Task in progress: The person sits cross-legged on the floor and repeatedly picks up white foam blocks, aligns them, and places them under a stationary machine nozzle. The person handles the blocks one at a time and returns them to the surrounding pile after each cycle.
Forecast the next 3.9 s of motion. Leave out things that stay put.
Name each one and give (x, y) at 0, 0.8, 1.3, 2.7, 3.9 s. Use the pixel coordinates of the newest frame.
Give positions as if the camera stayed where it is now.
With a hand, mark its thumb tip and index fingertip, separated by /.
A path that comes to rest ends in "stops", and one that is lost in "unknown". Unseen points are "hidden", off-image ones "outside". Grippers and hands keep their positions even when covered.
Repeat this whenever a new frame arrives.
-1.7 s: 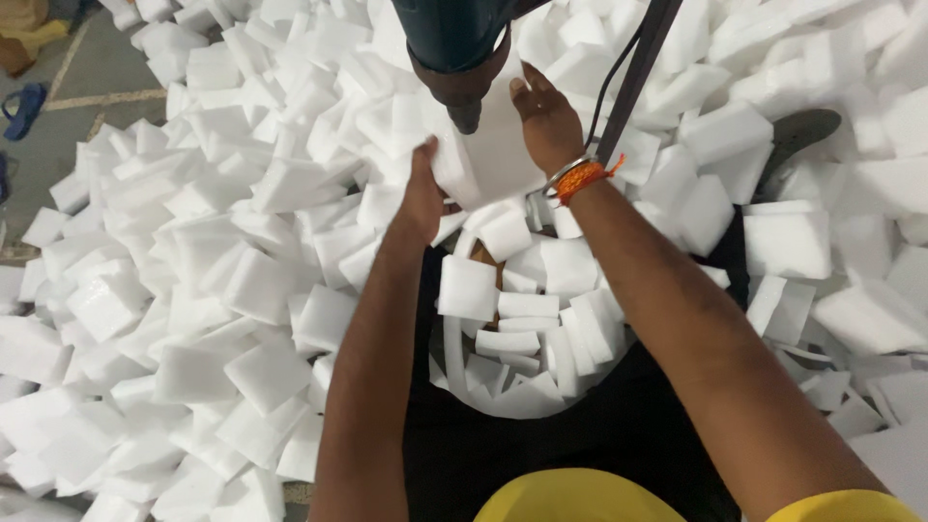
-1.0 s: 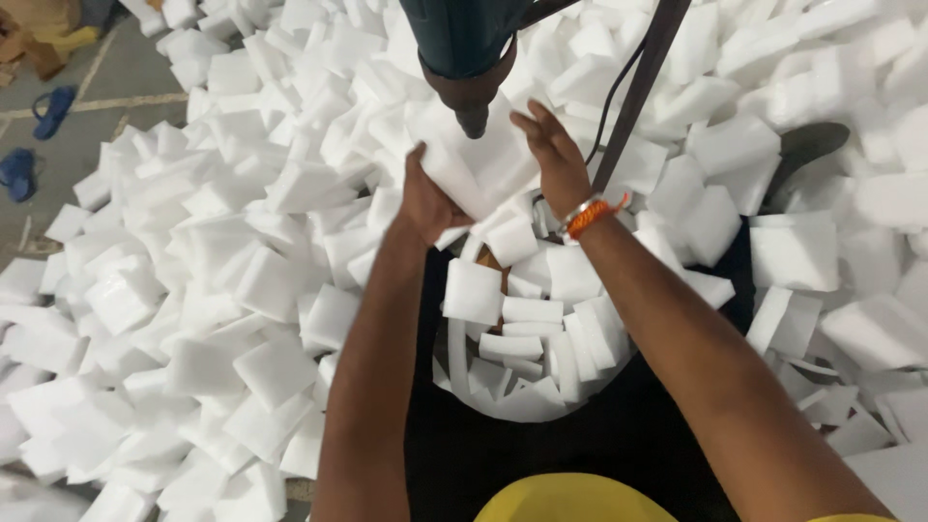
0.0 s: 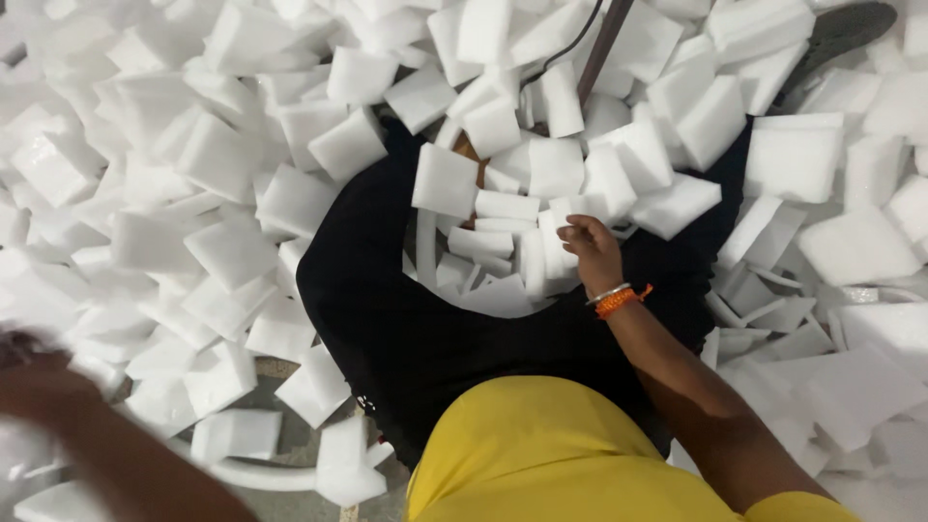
white foam block: (445, 181) (452, 167) (498, 213) (571, 236) (478, 223)
left hand: (16, 331)/(10, 308) (438, 200)/(413, 182) (440, 220)/(444, 200) (523, 241)/(515, 217) (480, 245)/(447, 223)
right hand: (568, 227)/(566, 218) (577, 228)/(586, 214) (629, 201)/(658, 183) (895, 393)/(912, 352) (560, 254)/(570, 224)

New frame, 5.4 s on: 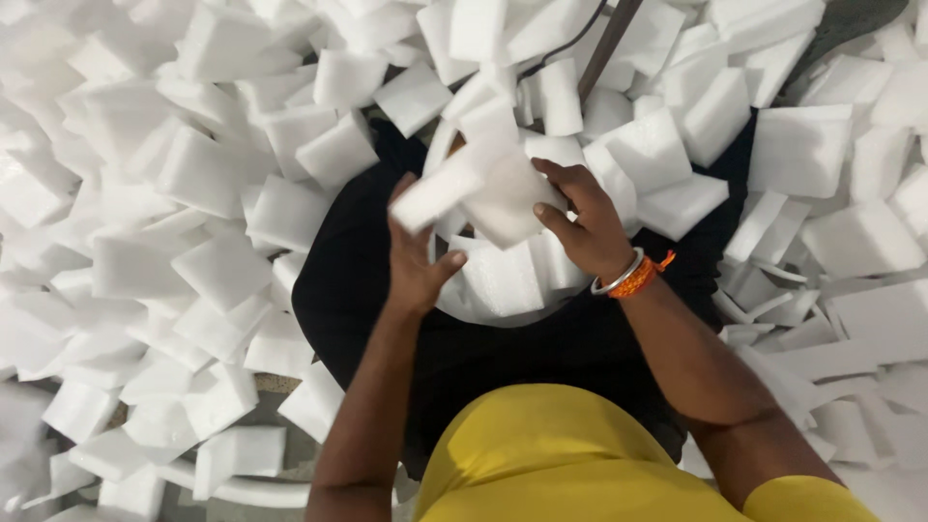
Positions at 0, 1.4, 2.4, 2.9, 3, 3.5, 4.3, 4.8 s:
white foam block: (439, 188) (404, 50) (449, 138) (443, 192) (456, 205) (578, 194) (587, 261) (530, 284)
white foam block: (515, 200) outside (516, 90) (502, 157) (508, 186) (615, 150) (598, 214) (533, 236)
white foam block: (503, 276) (503, 276) (503, 276) (503, 276) (503, 276) (503, 261) (463, 236) (470, 230)
left hand: (466, 249)/(413, 181) (314, 30)/(423, 9) (406, 124)/(470, 112) (383, 169)/(470, 144) (405, 173)/(479, 147) (498, 241)/(456, 213) (444, 231)/(456, 224) (491, 258)/(464, 209)
right hand: (537, 213)/(536, 168) outside (526, 128)/(549, 77) (556, 182)/(553, 99) (536, 210)/(529, 121) (624, 184)/(639, 135) (607, 233)/(632, 193) (551, 250)/(575, 201)

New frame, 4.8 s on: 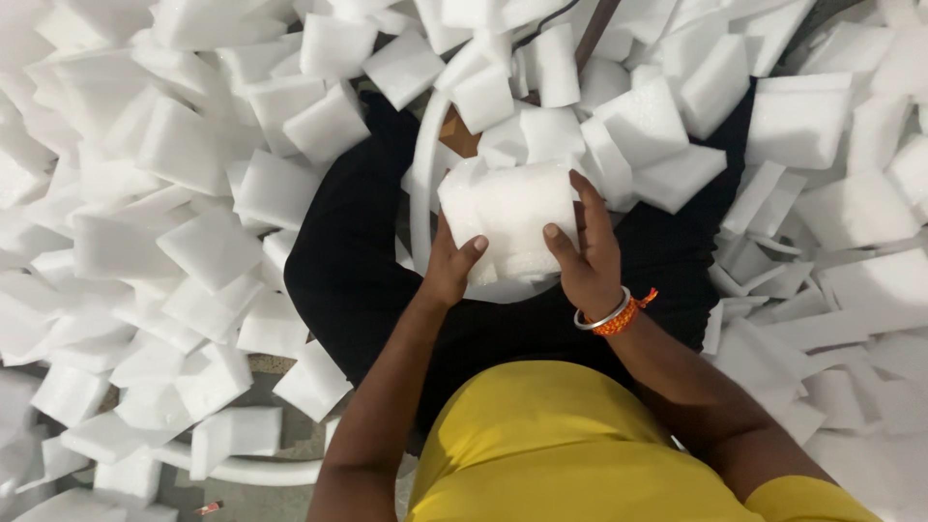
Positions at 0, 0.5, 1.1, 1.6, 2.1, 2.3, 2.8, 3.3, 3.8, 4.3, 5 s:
white foam block: (525, 264) (526, 206) outside (489, 71) (502, 153) (507, 163) (476, 137) (509, 99) (495, 33) outside (495, 24)
white foam block: (528, 215) (522, 148) outside outside (498, 93) (499, 107) hidden hidden hidden hidden hidden
white foam block: (463, 210) (460, 172) outside (415, 24) (443, 117) (447, 132) (430, 148) (447, 109) (424, 35) outside (428, 35)
left hand: (485, 238)/(456, 189) (449, 161)/(458, 143) outside (386, 4)/outside (425, 106)/(422, 75) (433, 130)/(425, 93) (457, 174)/(421, 125) (455, 136)/(428, 89) (423, 65)/(414, 29) outside (412, 52)/(402, 6)
right hand: (546, 229)/(570, 178) (551, 150)/(562, 111) outside outside (518, 89)/(523, 48) (522, 105)/(525, 66) (541, 106)/(523, 83) (538, 113)/(554, 63) (532, 46)/outside outside (515, 40)/outside

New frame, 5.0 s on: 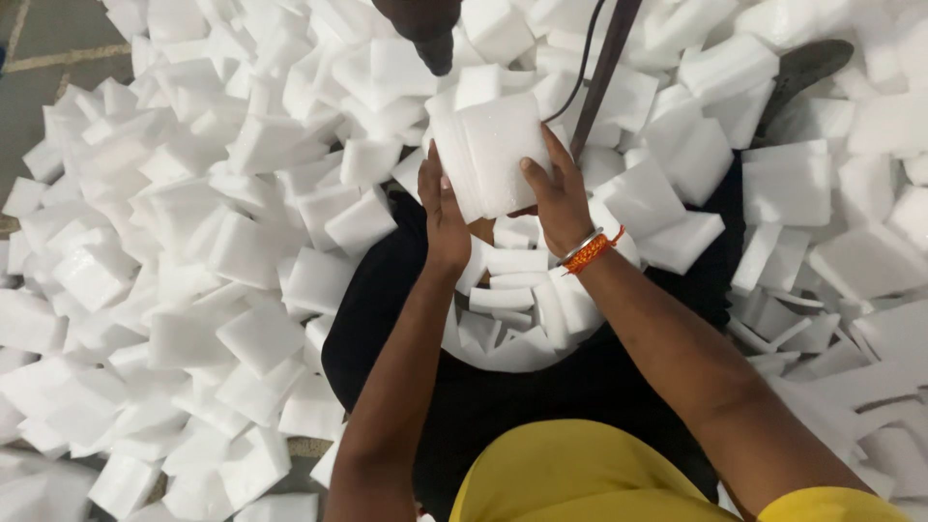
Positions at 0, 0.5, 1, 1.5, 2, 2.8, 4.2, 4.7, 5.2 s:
white foam block: (508, 152) (511, 212) (504, 182) (480, 87) (483, 66) (463, 131) hidden hidden hidden
white foam block: hidden hidden (524, 242) (494, 159) (493, 110) (480, 180) hidden hidden hidden
white foam block: (455, 165) (469, 247) (467, 243) (433, 156) (433, 119) (437, 186) hidden hidden hidden
white foam block: (500, 300) (500, 300) (500, 300) (500, 300) (500, 300) (500, 300) (500, 300) (512, 288) (518, 268)
white foam block: hidden hidden hidden hidden hidden hidden (604, 242) (604, 242) (582, 246)
left hand: (443, 177)/(435, 144) (497, 297)/(436, 212) (466, 275)/(449, 207) (430, 159)/(413, 111) (404, 78)/(411, 70) (407, 164)/(431, 141) (448, 318)/(428, 287) (486, 324)/(475, 300) (446, 295)/(440, 290)
right hand: (524, 163)/(534, 124) (541, 195)/(525, 194) (525, 174)/(525, 159) (516, 77)/(505, 73) (506, 15)/(510, 40) (500, 106)/(492, 110) (600, 282)/(598, 288) (603, 291)/(604, 287) (587, 274)/(603, 245)

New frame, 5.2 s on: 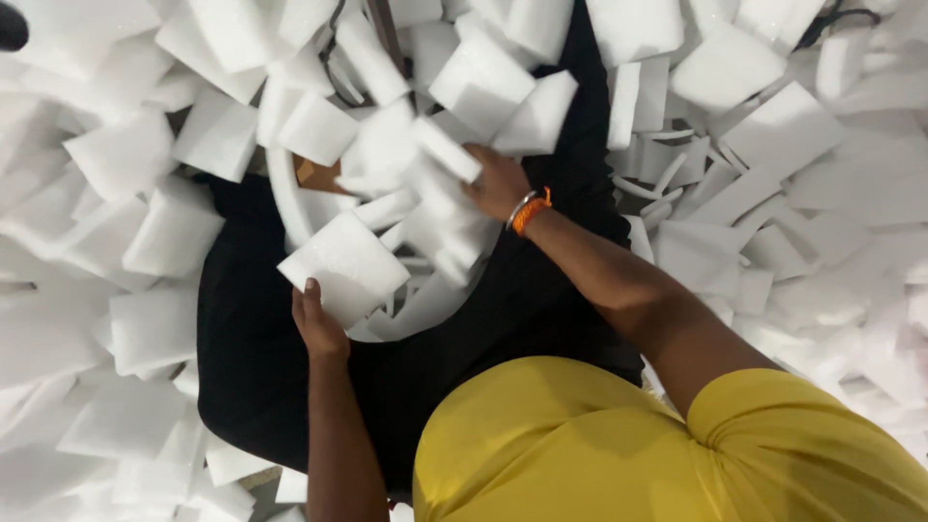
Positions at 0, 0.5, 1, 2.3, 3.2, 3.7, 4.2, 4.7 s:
white foam block: (345, 268) (296, 259) (326, 247) (355, 227) (363, 218) (364, 224) (395, 251) (310, 305)
white foam block: (447, 151) (468, 153) (486, 160) stops
white foam block: hidden hidden hidden hidden hidden hidden (543, 296) (433, 354)
left hand: (309, 278)/(305, 267) (270, 300)/(275, 281) (284, 286)/(289, 265) (318, 241)/(310, 235) (322, 244)/(314, 233) (322, 256)/(314, 243) (355, 267)/(340, 251) (321, 296)/(302, 282)
right hand: (458, 189)/(465, 147) (486, 179)/(489, 161) (570, 111)/(569, 106) (744, 125)/(786, 110) (764, 239)/(757, 237) (707, 295)/(699, 257) (574, 274)/(556, 233) (462, 372)/(453, 278)

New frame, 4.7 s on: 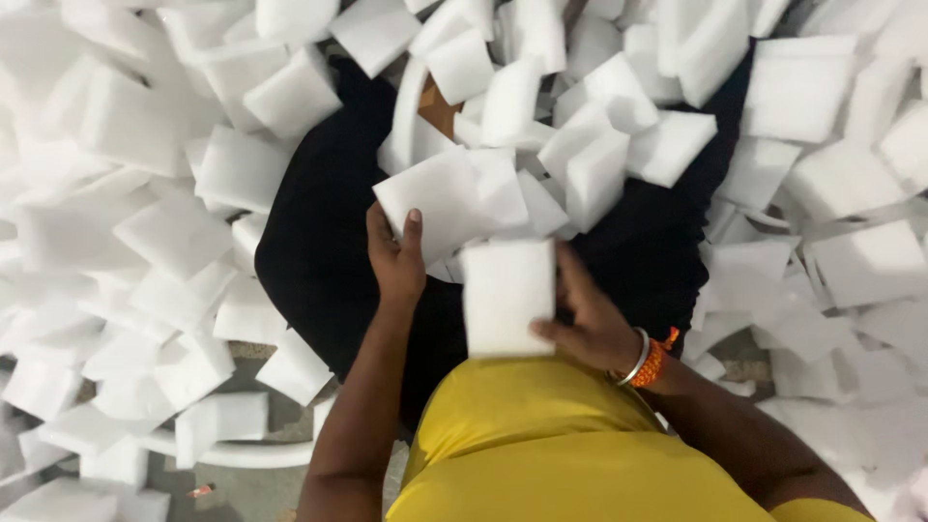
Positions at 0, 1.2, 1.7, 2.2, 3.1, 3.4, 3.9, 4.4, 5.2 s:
white foam block: (432, 200) (439, 225) (383, 81) outside (391, 76) (405, 122) (417, 157) (388, 86) outside
white foam block: (509, 297) (508, 217) (463, 57) outside (463, 55) (478, 80) (446, 89) (464, 69) outside
left hand: (412, 210)/(394, 193) (442, 230)/(424, 182) (361, 68)/(374, 51) outside (373, 57)/outside (407, 154)/(356, 58) (379, 145)/(368, 73) (403, 118)/(349, 48) outside
right hand: (533, 324)/(553, 232) (533, 232)/(552, 169) (503, 52)/(503, 1) outside (486, 42)/outside (509, 59)/(503, 13) (506, 111)/(509, 23) (496, 79)/outside outside

